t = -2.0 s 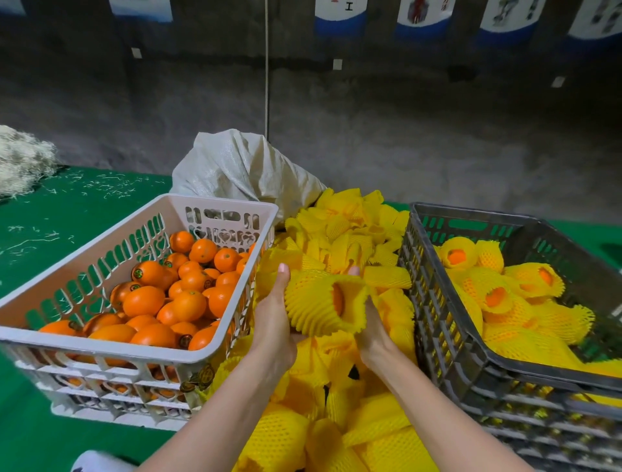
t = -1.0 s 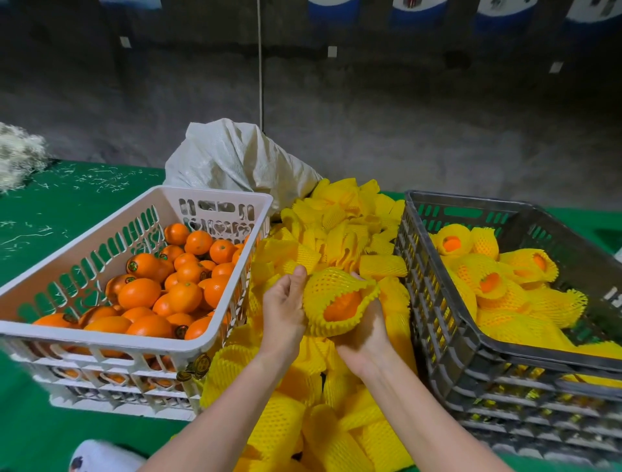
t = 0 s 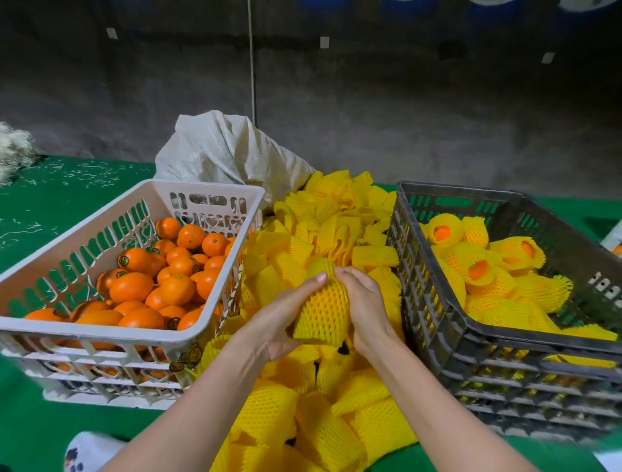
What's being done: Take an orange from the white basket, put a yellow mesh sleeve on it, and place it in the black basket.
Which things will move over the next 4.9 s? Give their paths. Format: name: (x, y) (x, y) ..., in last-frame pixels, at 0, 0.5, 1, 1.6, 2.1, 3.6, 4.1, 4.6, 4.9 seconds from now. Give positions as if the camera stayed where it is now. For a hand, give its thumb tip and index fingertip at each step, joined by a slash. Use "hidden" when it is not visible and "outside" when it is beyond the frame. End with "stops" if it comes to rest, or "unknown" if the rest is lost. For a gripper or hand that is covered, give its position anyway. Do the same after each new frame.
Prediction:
orange: (322, 311) (310, 298) (435, 260) hidden hidden hidden hidden hidden hidden
yellow mesh sleeve: (322, 308) (308, 290) (422, 261) (488, 220) (478, 230) (480, 240) stops
orange: hidden hidden hidden hidden hidden hidden hidden (196, 235) (208, 228)
yellow mesh sleeve: hidden hidden hidden hidden hidden (257, 279) (193, 257) (205, 283) (243, 286)
left hand: (328, 278)/(340, 285) (319, 269)/(303, 263) (368, 243)/(392, 245) (478, 274)/(470, 261) (481, 268)/(474, 263) (263, 270)/(244, 274) unknown
right hand: (332, 268)/(328, 277) (299, 297)/(306, 257) (410, 270)/(424, 232) (474, 229)/(488, 208) (467, 226)/(476, 217) (262, 262)/(265, 229) (212, 248)/(222, 247) (229, 262)/(226, 252) (247, 256)/(235, 250)

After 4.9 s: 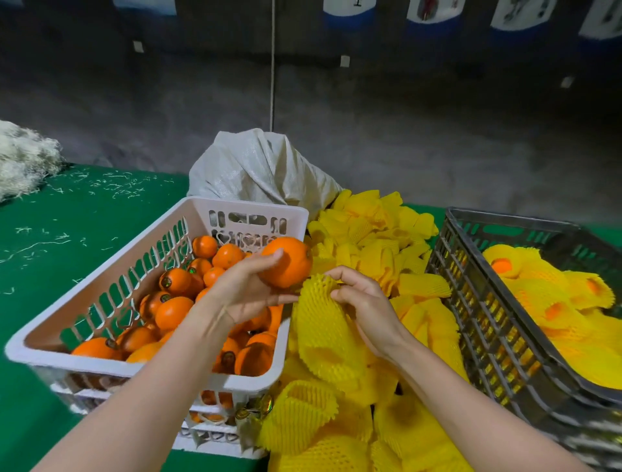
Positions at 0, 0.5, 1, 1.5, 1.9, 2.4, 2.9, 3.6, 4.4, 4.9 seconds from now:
orange: (286, 263) (347, 283) (392, 297) (390, 331) (401, 332) (413, 351) (449, 353) hidden hidden hidden
yellow mesh sleeve: (325, 329) (385, 338) (396, 319) (396, 329) (412, 337) (419, 351) (467, 351) outside stops
left hand: (294, 254)/(300, 245) (347, 267)/(350, 263) (368, 278)/(383, 281) (374, 286)/(392, 296) (369, 278)/(384, 323) (378, 285)/(372, 332) (444, 270)/(448, 282) (552, 324)/(553, 304) (395, 291)/(400, 288) (399, 317)/(391, 302)
right hand: (325, 294)/(317, 289) (374, 295)/(371, 295) (423, 292)/(415, 296) (409, 287)/(418, 318) (419, 286)/(375, 291) (423, 303)/(388, 315) (459, 308)/(431, 301) (602, 346)/(614, 298) (420, 363)/(412, 347) (418, 336)/(442, 295)

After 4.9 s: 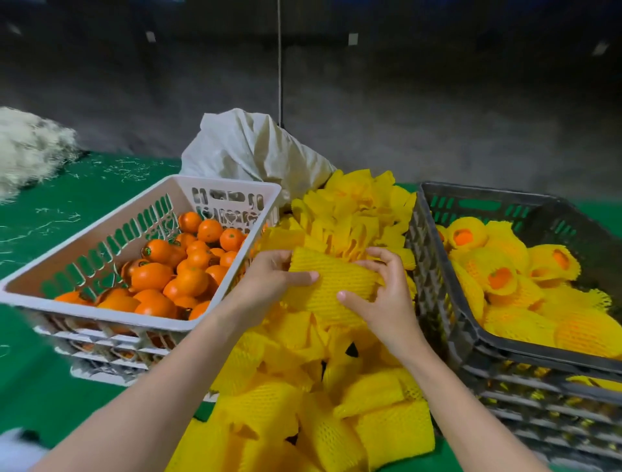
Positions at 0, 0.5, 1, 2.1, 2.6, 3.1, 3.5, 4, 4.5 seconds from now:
orange: (155, 308) (155, 308) (156, 303) (281, 265) (308, 263) (318, 274) (316, 279) (332, 304) (491, 244)
yellow mesh sleeve: (330, 285) (261, 264) (194, 273) (311, 284) (313, 275) (316, 277) (319, 280) (330, 298) (477, 244)
left hand: (319, 273)/(321, 262) (254, 257)/(239, 269) (171, 326)/(179, 298) (275, 251)/(294, 243) (283, 240)/(312, 244) (290, 242)/(297, 242) (295, 230)/(285, 270) (319, 235)/(308, 272) (416, 255)/(429, 241)
right hand: (336, 290)/(361, 253) (281, 249)/(289, 250) (214, 250)/(218, 244) (318, 248)/(311, 251) (333, 228)/(332, 249) (327, 249)/(326, 248) (341, 239)/(312, 246) (324, 275)/(318, 265) (464, 223)/(486, 210)

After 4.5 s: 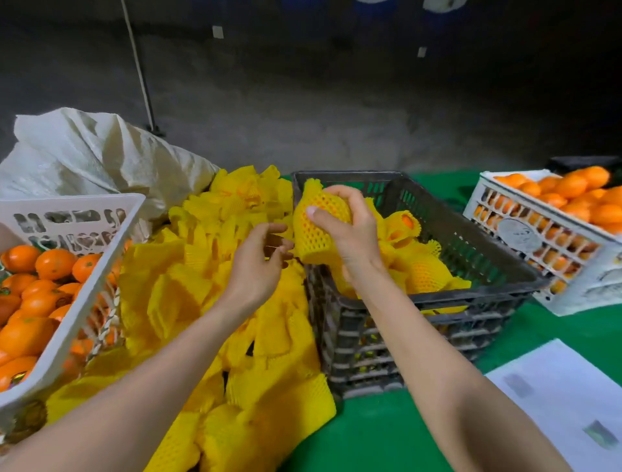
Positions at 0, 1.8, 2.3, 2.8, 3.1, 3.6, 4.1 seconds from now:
orange: (26, 337) (26, 337) (19, 308) (11, 276) (17, 260) (127, 281) (167, 280)
yellow mesh sleeve: hidden (88, 321) outside outside outside (130, 288) (152, 284)
left hand: (280, 244)/(288, 228) (102, 313)/(71, 324) outside (12, 288)/(6, 262) outside/(16, 229) (128, 291)/(137, 247) (119, 259)/(167, 255)
right hand: (305, 207)/(321, 192) (108, 298)/(116, 280) (16, 294)/outside (24, 290)/outside outside (136, 261)/(142, 251) (181, 239)/(184, 261)

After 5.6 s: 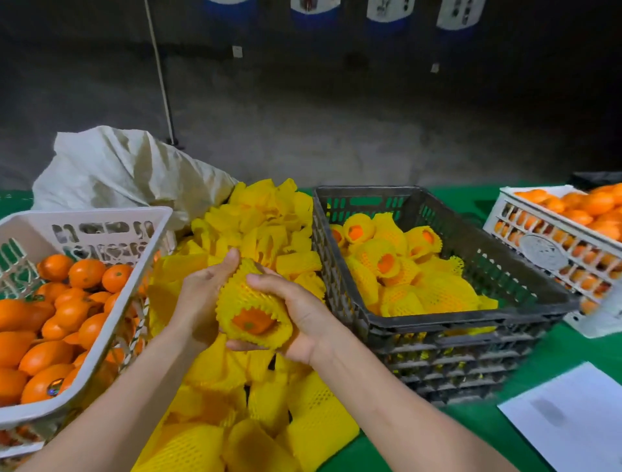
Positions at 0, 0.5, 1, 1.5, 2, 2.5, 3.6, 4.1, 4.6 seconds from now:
orange: (253, 313) (338, 292) (396, 278) (438, 267) stops
yellow mesh sleeve: (253, 308) (430, 214) (433, 241) (435, 263) stops
orange: hidden hidden hidden hidden hidden hidden (108, 286) (154, 304) (154, 286)
yellow mesh sleeve: hidden hidden hidden hidden (182, 300) (40, 280) (107, 327) (158, 314) (133, 310)
left hand: (233, 245)/(245, 269) (376, 268)/(382, 265) (324, 244)/(335, 241) (189, 273)/(198, 270) (187, 296)/(188, 273) (35, 230)/(44, 252) (81, 259)/(118, 259) (144, 273)/(163, 271) (141, 283)/(168, 277)
right hand: (236, 280)/(234, 262) (413, 204)/(422, 200) (385, 216)/(394, 194) (217, 384)/(211, 351) (221, 278)/(206, 271) (99, 251)/(105, 251) (110, 292)/(99, 285) (163, 268)/(167, 266) (161, 268)/(180, 278)

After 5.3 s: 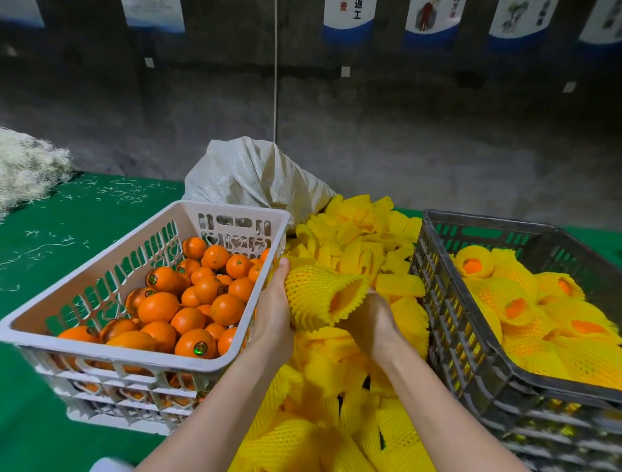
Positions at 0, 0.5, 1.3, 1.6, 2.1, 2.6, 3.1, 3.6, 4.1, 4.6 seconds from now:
orange: (316, 297) (333, 301) (341, 308) (344, 313) (433, 272) (481, 271) (517, 270) (544, 270) stops
yellow mesh sleeve: (325, 297) (331, 301) (341, 309) (346, 310) (439, 271) (556, 247) (538, 267) stops
yellow mesh sleeve: hidden hidden hidden hidden hidden hidden hidden hidden (324, 305) (273, 274)
left hand: (285, 255)/(297, 259) (300, 256)/(292, 298) (347, 268)/(367, 288) (359, 281)/(368, 289) (388, 254)/(400, 250) (505, 308)/(504, 301) (495, 285)/(503, 284) (315, 266)/(323, 263) (295, 297)/(290, 275) (271, 258)/(258, 262)
right hand: (338, 286)/(322, 280) (348, 277)/(326, 272) (350, 273)/(343, 281) (365, 272)/(362, 272) (413, 288)/(426, 240) (537, 257)/(555, 237) (504, 240)/(502, 230) (325, 364)/(335, 346) (342, 292)/(335, 284) (294, 251)/(298, 262)

